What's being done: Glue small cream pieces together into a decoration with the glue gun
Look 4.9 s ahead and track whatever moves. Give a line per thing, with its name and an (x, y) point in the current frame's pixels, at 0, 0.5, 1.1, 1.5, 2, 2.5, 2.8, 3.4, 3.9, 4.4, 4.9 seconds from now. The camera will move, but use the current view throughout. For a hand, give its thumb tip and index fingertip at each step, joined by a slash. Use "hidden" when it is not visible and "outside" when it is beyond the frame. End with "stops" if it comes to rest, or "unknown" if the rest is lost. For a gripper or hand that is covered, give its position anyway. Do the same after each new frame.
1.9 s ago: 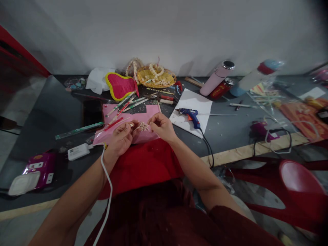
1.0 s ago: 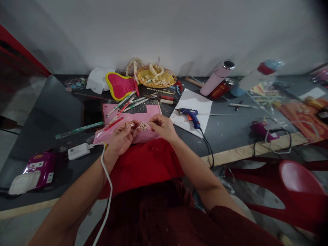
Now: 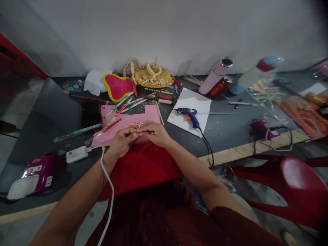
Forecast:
blue hot glue gun: (189, 113) (189, 113) (189, 113) (189, 113) (191, 111) (178, 119) (162, 126) (159, 130) stops
small cream decoration of glued pieces: (137, 133) (138, 133) (137, 131) (137, 130) (135, 127) stops
left hand: (139, 135)/(139, 133) (139, 134)/(140, 133) (138, 132)/(140, 129) (138, 131)/(139, 129) (135, 129)/(136, 128) (136, 130)/(137, 128) (134, 129)/(135, 129) stops
right hand: (140, 134)/(136, 132) (141, 134)/(135, 132) (140, 132)/(134, 129) (180, 117)/(179, 113) (193, 116)/(196, 120) (176, 131)/(174, 126) (162, 139)/(160, 135) (160, 142)/(157, 138) stops

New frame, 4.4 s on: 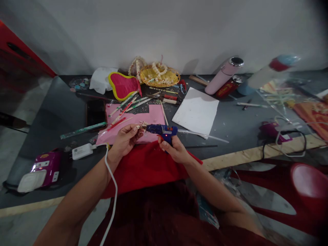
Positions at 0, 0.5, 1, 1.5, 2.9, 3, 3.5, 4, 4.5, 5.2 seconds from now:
blue hot glue gun: (163, 131) (164, 130) (184, 117) (195, 112) stops
small cream decoration of glued pieces: (138, 127) (138, 127) (135, 124) (134, 125) (142, 130) (142, 129) (143, 130) (142, 131) stops
left hand: (139, 129)/(138, 129) (138, 129)/(138, 127) (136, 127)/(135, 125) (135, 127)/(134, 125) (142, 131)/(143, 131) (142, 132)/(143, 131) (142, 131)/(142, 133) (143, 132)/(143, 133) (145, 134)/(146, 134) (145, 133)/(146, 133)
right hand: (163, 142)/(161, 140) (163, 143)/(161, 139) (183, 125)/(178, 127) (194, 113)/(200, 116) (147, 132)/(144, 131) (147, 132)/(144, 131) (148, 132)/(146, 132) (147, 133)/(145, 133) (146, 135)/(141, 132) (147, 134)/(142, 130)

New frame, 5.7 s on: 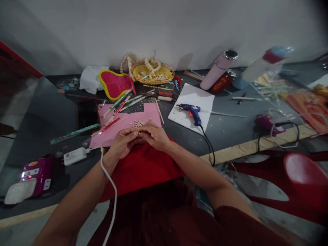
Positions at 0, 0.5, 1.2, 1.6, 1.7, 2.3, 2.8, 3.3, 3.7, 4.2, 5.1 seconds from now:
blue hot glue gun: (193, 109) (193, 109) (193, 109) (193, 109) (192, 110) (182, 105) (159, 122) (158, 124) (158, 124) (164, 121) (195, 112)
small cream decoration of glued pieces: (138, 133) (127, 125) (131, 128) (133, 128) (132, 128) (133, 129) (132, 127) (133, 128) (132, 127) (130, 125) (129, 127)
left hand: (139, 133)/(141, 131) (127, 127)/(127, 129) (131, 131)/(132, 131) (131, 130)/(133, 130) (131, 130)/(133, 130) (133, 131)/(134, 131) (132, 130)/(133, 130) (132, 129)/(132, 131) (132, 129)/(130, 131) stops
right hand: (141, 133)/(136, 131) (148, 127)/(143, 125) (149, 131)/(144, 128) (191, 116)/(195, 115) (194, 117)/(199, 117) (180, 119)/(178, 113) (163, 130)/(160, 129) (161, 132)/(159, 132) (162, 133)/(159, 132) (167, 130)/(162, 130) (170, 120)/(169, 118)

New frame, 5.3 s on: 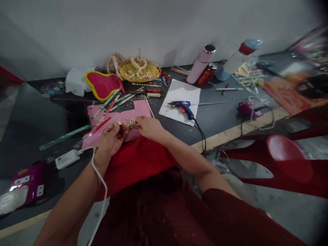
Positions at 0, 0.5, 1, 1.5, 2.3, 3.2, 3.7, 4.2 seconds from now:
small cream decoration of glued pieces: (120, 124) (122, 124) (124, 125) (127, 127) (127, 127) (129, 128) stops
left hand: (120, 126)/(119, 127) (122, 127)/(121, 129) (124, 127)/(125, 127) (128, 128)/(129, 128) (128, 128)/(129, 129) (128, 129)/(129, 131) (128, 128)/(131, 129) (130, 128)/(132, 128)
right hand: (138, 126)/(137, 123) (140, 125)/(137, 124) (137, 123)/(132, 121) (133, 126)/(130, 127) (133, 127)/(130, 128) (130, 133)/(126, 126) (131, 130)/(128, 127) (131, 129)/(129, 127)

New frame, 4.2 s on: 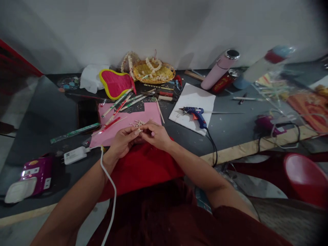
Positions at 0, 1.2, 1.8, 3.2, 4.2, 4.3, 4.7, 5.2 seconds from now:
blue hot glue gun: (196, 112) (196, 112) (191, 105) (160, 123) (159, 123) (159, 123) (170, 120) (187, 112)
small cream decoration of glued pieces: (140, 130) (137, 129) (138, 130) (135, 129) (134, 128) stops
left hand: (140, 132)/(142, 132) (137, 132)/(137, 130) (136, 132)/(136, 130) (134, 132)/(135, 130) (133, 131)/(134, 129) (132, 131)/(134, 129) stops
right hand: (141, 133)/(139, 130) (199, 117)/(202, 116) (193, 112)/(191, 115) (162, 133)/(161, 130) (162, 133)/(161, 130) (162, 133)/(161, 130) (171, 127)/(170, 126) (187, 111)/(190, 112)

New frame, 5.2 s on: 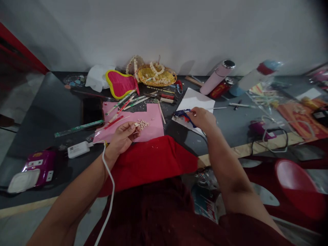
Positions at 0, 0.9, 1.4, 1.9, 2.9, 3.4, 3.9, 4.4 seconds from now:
small cream decoration of glued pieces: (137, 124) (139, 126) (142, 128) (143, 129) (142, 129) (142, 129) (144, 131) (145, 131)
left hand: (135, 127)/(136, 127) (139, 129)/(140, 128) (141, 130)/(142, 129) (143, 131)/(144, 130) stops
right hand: (188, 113)/(191, 114) (153, 125)/(153, 125) (151, 126)/(147, 126) (149, 129)/(144, 128) (150, 131)/(143, 130) (150, 131)/(143, 130) (145, 132)/(143, 129) (147, 133)/(144, 129)

